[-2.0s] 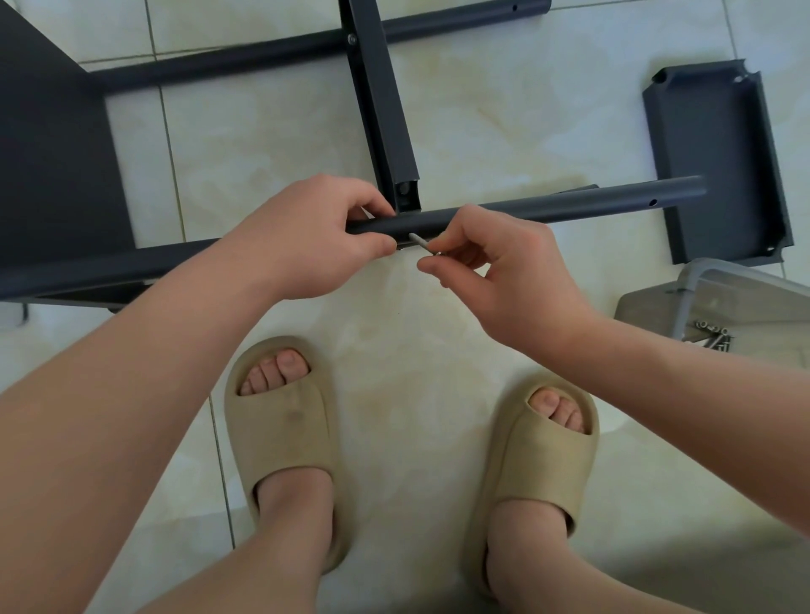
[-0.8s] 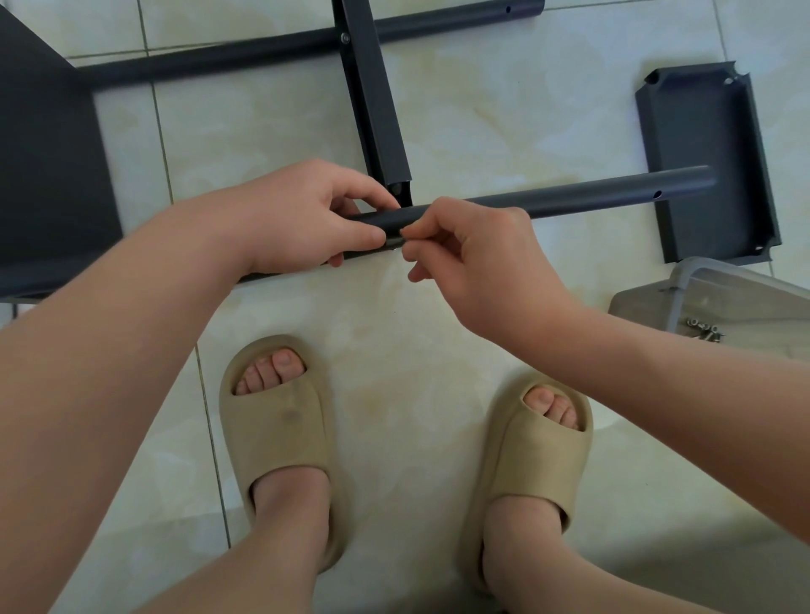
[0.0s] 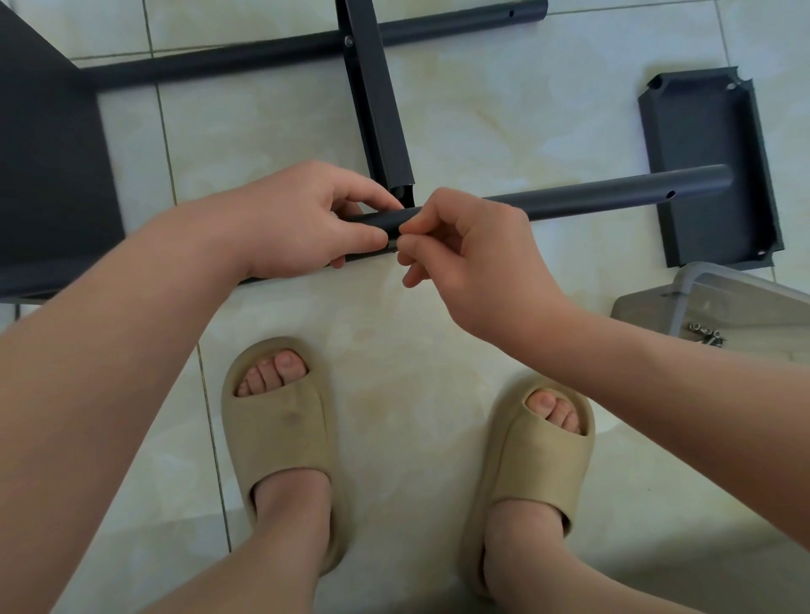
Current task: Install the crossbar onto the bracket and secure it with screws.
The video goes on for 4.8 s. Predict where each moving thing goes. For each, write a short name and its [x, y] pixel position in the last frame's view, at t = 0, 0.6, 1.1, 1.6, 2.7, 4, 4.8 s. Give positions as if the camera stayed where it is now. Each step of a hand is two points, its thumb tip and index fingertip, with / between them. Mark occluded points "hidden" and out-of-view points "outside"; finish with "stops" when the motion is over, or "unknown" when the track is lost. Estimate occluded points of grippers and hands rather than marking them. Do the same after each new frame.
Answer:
black metal rack frame: [380, 114] [380, 114] [379, 112] [379, 114] [373, 93] [356, 62] [356, 62]
silver bolt: [405, 234] [403, 230] [402, 223] [402, 219] [400, 219] stops
left hand: [389, 234]/[416, 218] [387, 159]/[384, 205] [406, 151]/[385, 195] [405, 155]/[393, 195] [405, 161]/[376, 204] [675, 366]/[654, 344] [660, 213]/[641, 262]
right hand: [415, 241]/[414, 251] [403, 214]/[442, 211] [404, 205]/[434, 201] [403, 201]/[438, 200] [396, 221]/[441, 208] [675, 348]/[668, 331] [768, 267]/[772, 258]

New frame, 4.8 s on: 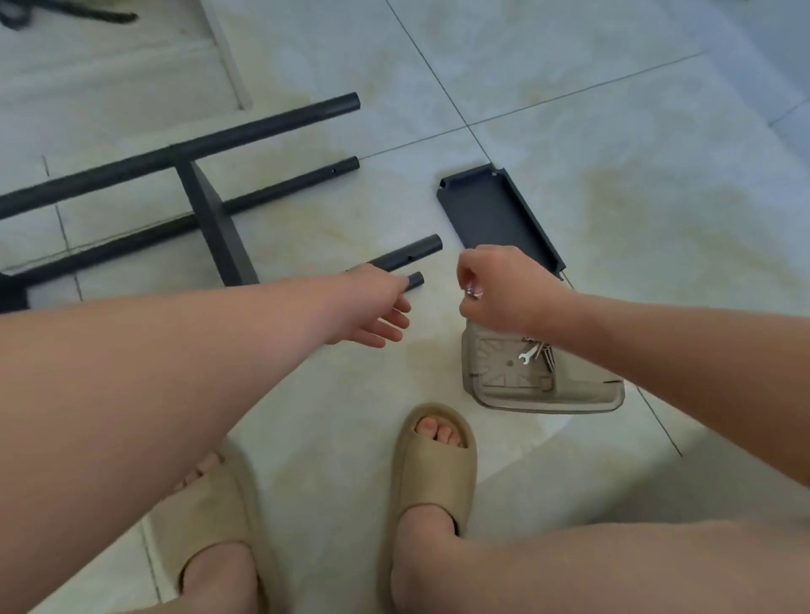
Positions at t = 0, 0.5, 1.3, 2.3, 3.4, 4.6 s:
black metal rack frame: [218, 228] [218, 228] [231, 240] [240, 263] [249, 267] [246, 268]
left hand: [402, 280]/[408, 311] [220, 235]/[254, 262] [246, 275]/[235, 300] [258, 331]/[230, 351] [263, 348]/[272, 350] [267, 353]/[260, 358]
right hand: [470, 295]/[466, 290] [236, 235]/[221, 231] [248, 323]/[277, 317] [260, 373]/[224, 289] [262, 368]/[232, 276] [262, 368]/[231, 276]

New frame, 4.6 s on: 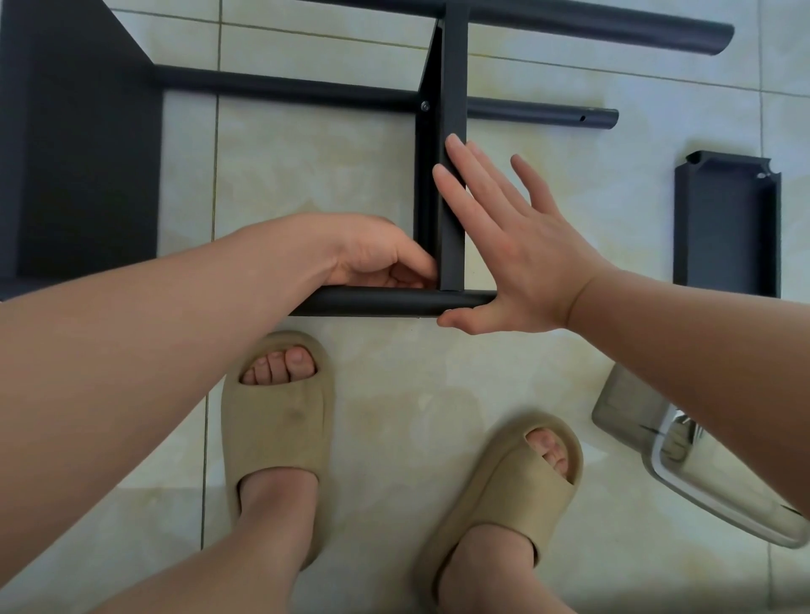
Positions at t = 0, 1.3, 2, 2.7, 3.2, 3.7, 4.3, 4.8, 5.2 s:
left hand: [433, 285]/[437, 295] [433, 285]/[443, 291] [431, 286]/[446, 295] [432, 284]/[446, 292] [433, 286]/[450, 298] [426, 286]/[438, 286] [424, 289]/[444, 287] [426, 292]/[440, 287] [430, 279]/[439, 277]

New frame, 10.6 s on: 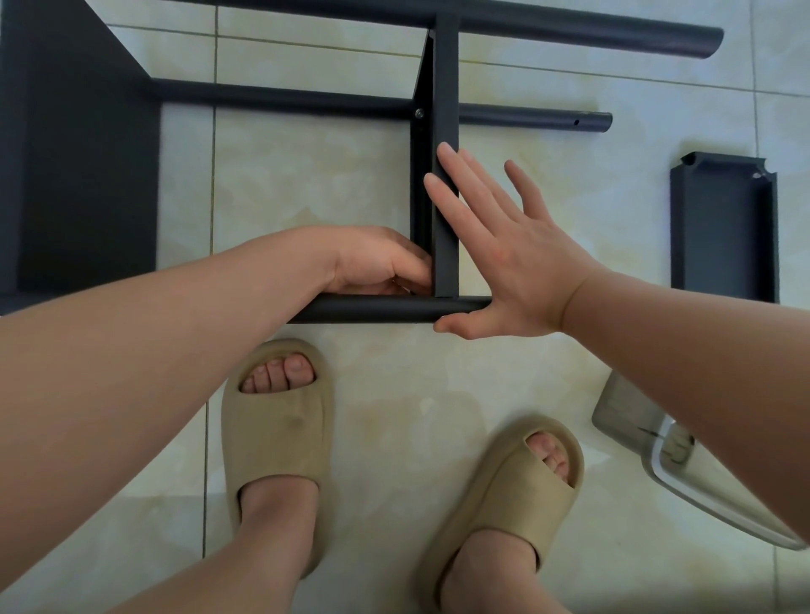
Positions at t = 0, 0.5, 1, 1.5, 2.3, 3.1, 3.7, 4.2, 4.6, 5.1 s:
left hand: [431, 291]/[440, 296] [426, 292]/[448, 280] [426, 294]/[436, 295] [426, 292]/[444, 289] [423, 291]/[435, 294] [426, 292]/[439, 297] [427, 292]/[441, 291] [426, 292]/[439, 296] [426, 292]/[437, 295] [424, 293]/[446, 291]

